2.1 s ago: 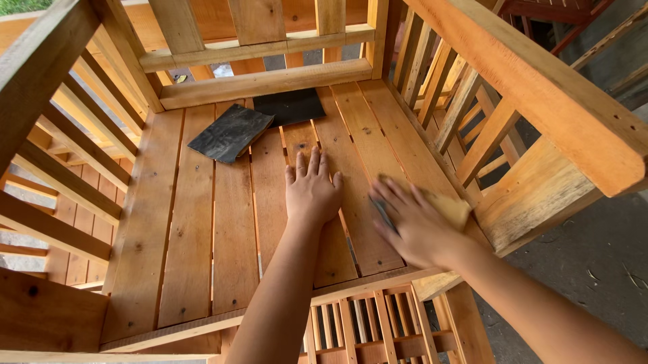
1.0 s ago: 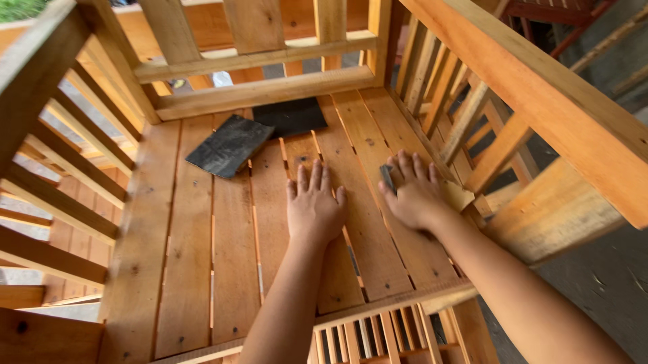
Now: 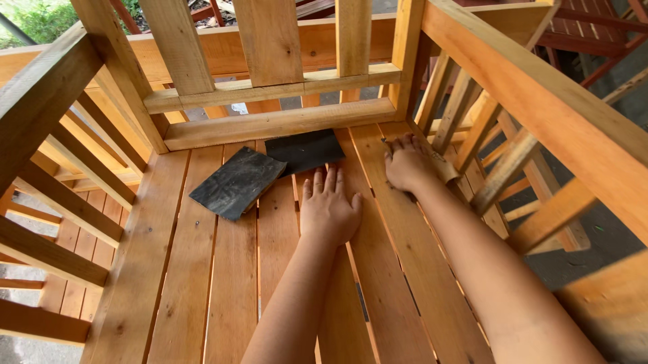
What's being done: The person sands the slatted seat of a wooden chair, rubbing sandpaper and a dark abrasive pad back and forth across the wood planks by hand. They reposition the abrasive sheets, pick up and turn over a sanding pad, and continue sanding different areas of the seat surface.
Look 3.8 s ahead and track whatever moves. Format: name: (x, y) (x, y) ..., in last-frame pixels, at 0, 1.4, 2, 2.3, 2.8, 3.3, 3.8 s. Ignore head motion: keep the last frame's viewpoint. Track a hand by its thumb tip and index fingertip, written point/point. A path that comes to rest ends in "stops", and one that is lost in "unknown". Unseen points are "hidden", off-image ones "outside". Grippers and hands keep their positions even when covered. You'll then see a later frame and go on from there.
tan-backed sandpaper piece: (423, 160) (399, 169) (398, 144) (397, 136) (404, 167) (391, 143) (393, 152)
left hand: (358, 194)/(336, 169) (361, 188)/(339, 164) (367, 184)/(343, 162) (365, 183)/(342, 161) stops
right hand: (389, 151)/(397, 135) (378, 188)/(381, 163) (411, 158)/(407, 134) (420, 152)/(411, 137) (432, 188)/(418, 164) (415, 162)/(398, 139) (415, 173)/(399, 146)

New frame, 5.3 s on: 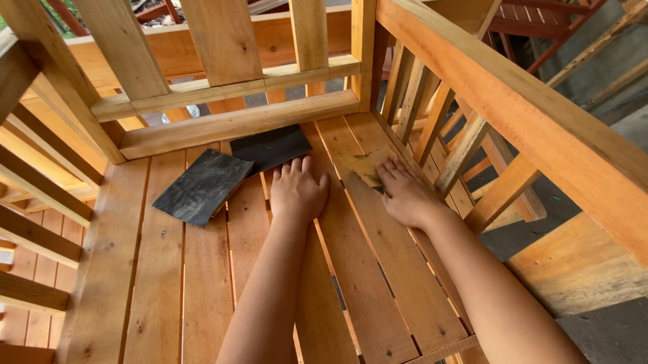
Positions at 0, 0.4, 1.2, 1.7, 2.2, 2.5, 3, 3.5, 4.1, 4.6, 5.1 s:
tan-backed sandpaper piece: (369, 167) (359, 125) (364, 129) (373, 167) (349, 127) (369, 165) (354, 125) (360, 150) (374, 168) (348, 118) (377, 159)
right hand: (381, 188)/(381, 162) (351, 133)/(359, 117) (354, 136)/(366, 120) (368, 178)/(371, 154) (345, 137)/(352, 119) (366, 183)/(367, 156) (347, 137)/(353, 119) (359, 161)/(364, 138) (369, 179)/(371, 155) (347, 127)/(356, 112) (371, 170)/(377, 146)

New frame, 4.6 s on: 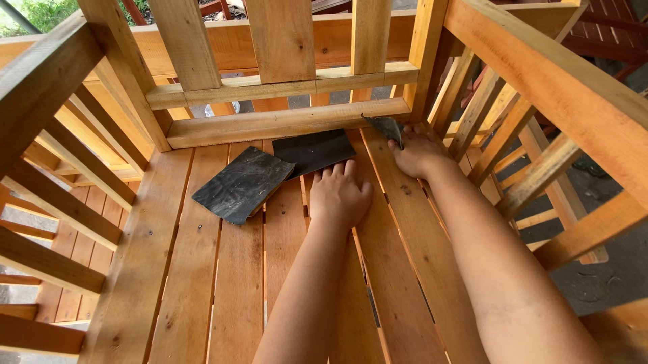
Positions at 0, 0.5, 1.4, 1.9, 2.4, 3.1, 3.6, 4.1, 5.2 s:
tan-backed sandpaper piece: (393, 130) (421, 177) (414, 168) (404, 152) (402, 152) (407, 177) (390, 137) (404, 171) (373, 141)
right hand: (391, 140)/(401, 124) (413, 188)/(421, 162) (412, 178)/(433, 153) (401, 161)/(399, 143) (405, 162)/(409, 149) (416, 194)/(413, 176) (390, 149)/(392, 134) (404, 182)/(416, 161) (370, 151)/(377, 129)

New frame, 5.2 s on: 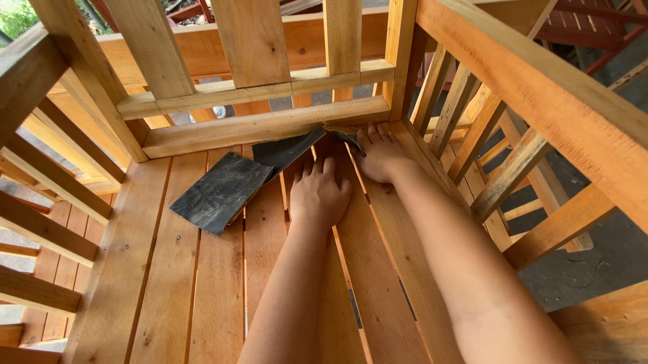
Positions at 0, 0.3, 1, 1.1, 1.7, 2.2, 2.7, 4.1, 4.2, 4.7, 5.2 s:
tan-backed sandpaper piece: (357, 140) (365, 173) (352, 152) (353, 168) (337, 142) (359, 183) (349, 170) (346, 140) (344, 138) (361, 185) (358, 165)
black sandpaper sheet: (290, 150) (296, 153) (272, 158) stops
left hand: (344, 179)/(329, 162) (340, 177)/(320, 158) (325, 191)/(310, 167) (325, 191)/(306, 166) (335, 186)/(317, 163) (336, 190)/(318, 167) (336, 185)/(317, 163) stops
right hand: (354, 150)/(361, 127) (362, 189)/(363, 163) (342, 161)/(345, 136) (350, 184)/(353, 156) (336, 153)/(343, 134) (358, 194)/(360, 165) (350, 179)/(354, 156) (341, 149)/(353, 126) (341, 150)/(349, 127) (362, 199)/(362, 170) (350, 176)/(355, 152)

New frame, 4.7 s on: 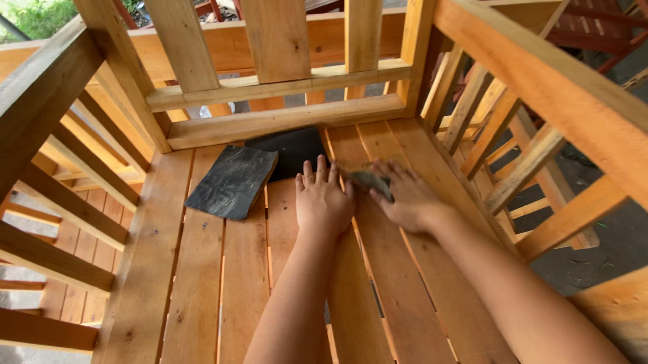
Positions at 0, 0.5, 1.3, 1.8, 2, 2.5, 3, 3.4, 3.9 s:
tan-backed sandpaper piece: (374, 181) (370, 161) (375, 151) (379, 158) (372, 135) (405, 183) (403, 140) (414, 172) (400, 152)
right hand: (375, 194)/(375, 166) (362, 172)/(368, 149) (363, 159)/(370, 139) (378, 168)/(383, 147) (369, 146)/(379, 126) (404, 196)/(412, 166) (392, 149)/(407, 127) (409, 184)/(426, 157) (390, 164)/(396, 139)

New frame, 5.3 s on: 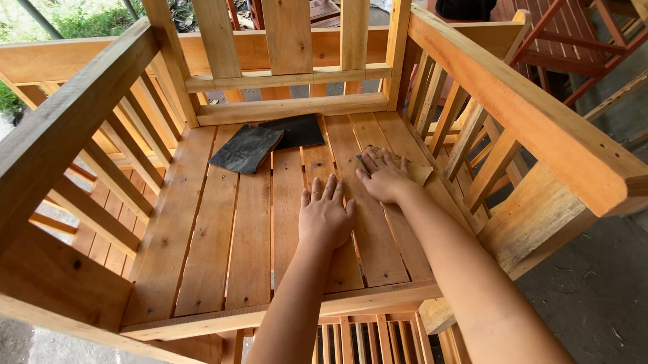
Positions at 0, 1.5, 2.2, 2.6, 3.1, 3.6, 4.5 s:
tan-backed sandpaper piece: (397, 169) (407, 172) (399, 165) (433, 230) (412, 188) (401, 171) (415, 184)
right hand: (356, 170)/(362, 148) (363, 176)/(369, 153) (356, 163)/(365, 143) (381, 239)/(384, 206) (365, 195)/(371, 168) (356, 171)/(365, 149) (367, 184)/(371, 162)

